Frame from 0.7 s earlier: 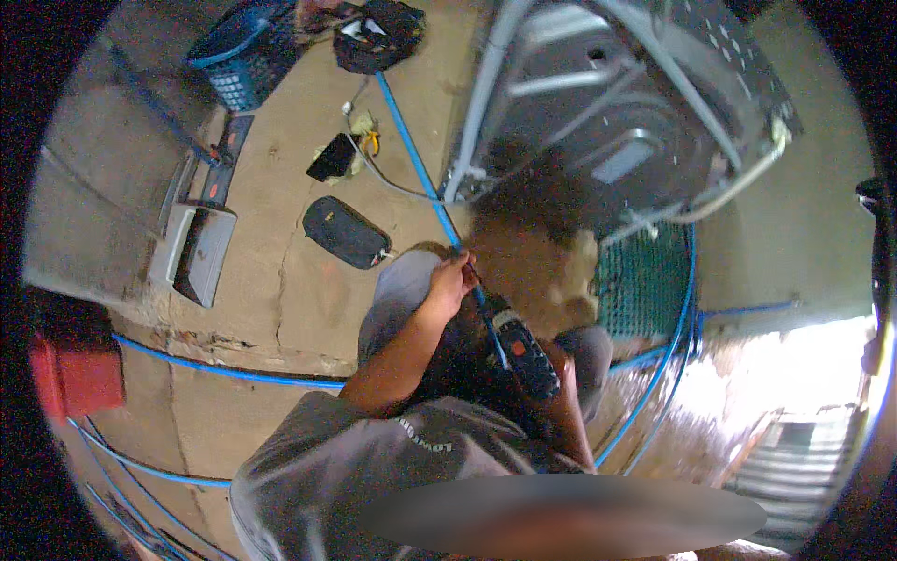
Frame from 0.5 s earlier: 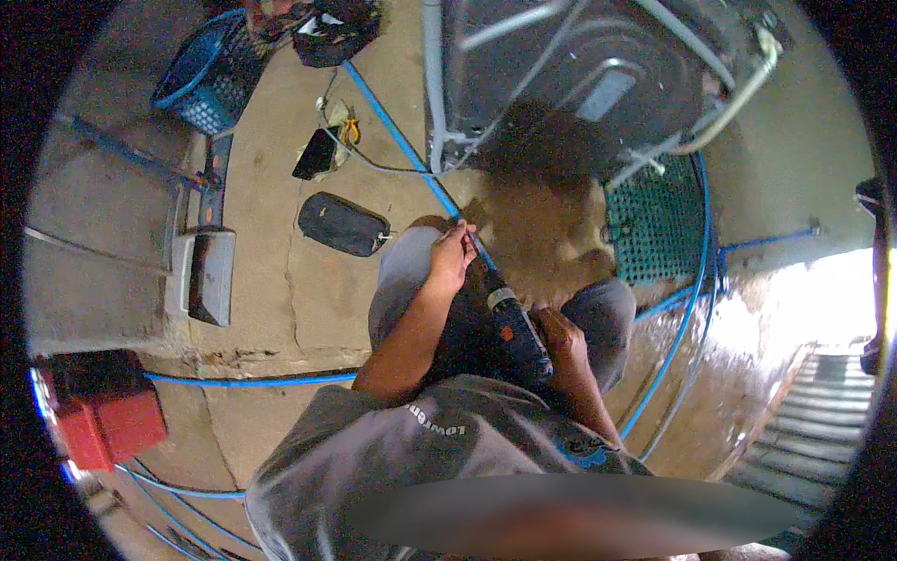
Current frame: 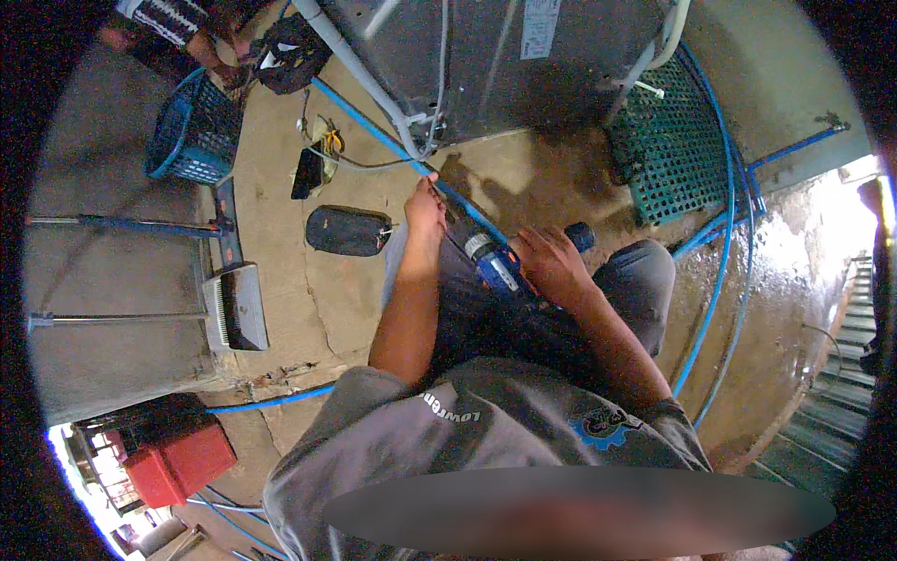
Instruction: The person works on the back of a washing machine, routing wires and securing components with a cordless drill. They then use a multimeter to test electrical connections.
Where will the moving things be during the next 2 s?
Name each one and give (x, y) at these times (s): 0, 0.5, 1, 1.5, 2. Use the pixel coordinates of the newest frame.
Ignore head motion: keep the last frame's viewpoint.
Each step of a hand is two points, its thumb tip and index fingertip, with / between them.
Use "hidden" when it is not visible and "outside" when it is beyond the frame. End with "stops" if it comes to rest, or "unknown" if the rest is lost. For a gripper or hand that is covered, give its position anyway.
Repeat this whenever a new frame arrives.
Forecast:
blue and black cordless drill: (505, 271) (505, 231) (494, 229) stops
left hand: (426, 176)/(438, 176) (454, 136)/(461, 133) (451, 127)/(456, 127) (455, 143)/(456, 152) (441, 198)/(453, 195)
right hand: (524, 264)/(518, 249) (519, 234)/(521, 220) (509, 233)/(508, 213) (511, 231)/(511, 217) (509, 220)/(510, 212)

